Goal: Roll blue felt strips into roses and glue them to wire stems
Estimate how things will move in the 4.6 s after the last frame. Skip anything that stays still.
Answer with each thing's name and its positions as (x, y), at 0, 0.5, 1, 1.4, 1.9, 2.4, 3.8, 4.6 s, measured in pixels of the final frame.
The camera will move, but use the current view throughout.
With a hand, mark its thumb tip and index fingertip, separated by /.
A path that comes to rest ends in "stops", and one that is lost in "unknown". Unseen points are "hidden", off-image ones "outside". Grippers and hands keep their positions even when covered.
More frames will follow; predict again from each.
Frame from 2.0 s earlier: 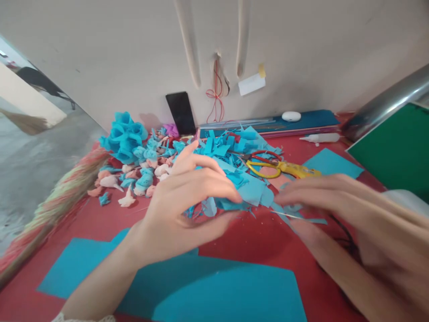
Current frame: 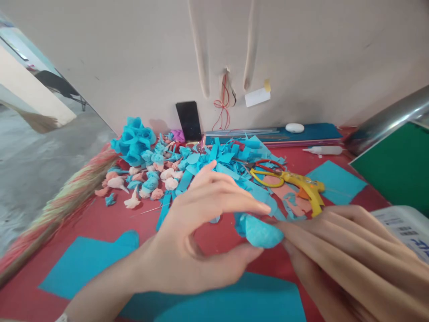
blue rose on a wire stem: (259, 231) (245, 229) (255, 224) (260, 221) (264, 244) (267, 238) (260, 236) (262, 237)
left hand: (254, 244)/(271, 219) (249, 233)/(259, 237) (231, 203)/(268, 213) (265, 251)/(267, 229) (263, 251)/(264, 240) (267, 265)/(272, 243) (271, 268)/(261, 239) (259, 247)/(258, 235)
right hand: (320, 253)/(286, 252) (288, 248)/(266, 243) (277, 241)/(265, 253) (279, 241)/(265, 229) (272, 241)/(254, 237) (272, 254)/(251, 247) (272, 251)/(254, 234) (262, 235)/(252, 234)

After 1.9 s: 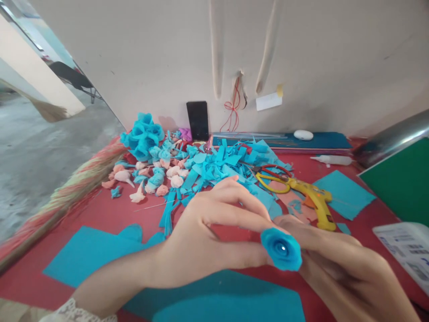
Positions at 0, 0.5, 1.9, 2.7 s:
blue rose on a wire stem: (282, 249) (286, 244) (278, 241) (280, 241)
left hand: (282, 256)/(283, 245) (286, 270)/(295, 248) (292, 274)/(283, 244) (278, 252)/(278, 239)
right hand: (287, 247)/(271, 241) (287, 259)/(268, 250) (289, 257)/(270, 238) (279, 240)/(268, 238)

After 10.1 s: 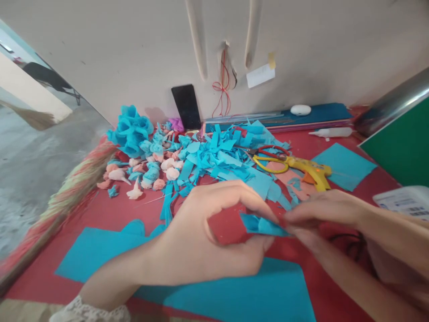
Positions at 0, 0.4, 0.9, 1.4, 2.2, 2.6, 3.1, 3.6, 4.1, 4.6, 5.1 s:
blue rose on a wire stem: (261, 225) (261, 224) (258, 223) (254, 216) (259, 223) (261, 221) (261, 225) (259, 218) (255, 216) (257, 212) (258, 211)
left hand: (264, 244)/(279, 229) (266, 241)/(277, 226) (262, 239)/(277, 229) (258, 227)/(270, 221) (266, 241)/(277, 225) (276, 246)/(282, 222) (276, 245)/(277, 224) (270, 234)/(271, 221) (264, 223)/(263, 218) (264, 220)/(268, 215) (262, 218)/(269, 213)

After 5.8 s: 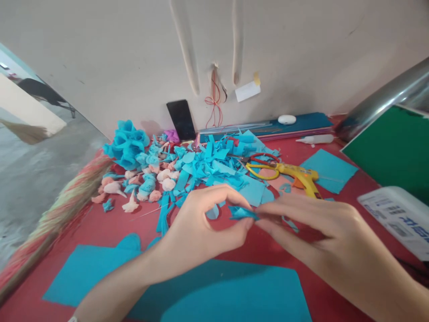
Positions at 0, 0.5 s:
blue rose on a wire stem: (242, 213) (221, 198)
left hand: (247, 218)/(253, 214) (228, 203)/(231, 201)
right hand: (267, 209)/(257, 216) (309, 179)/(314, 189)

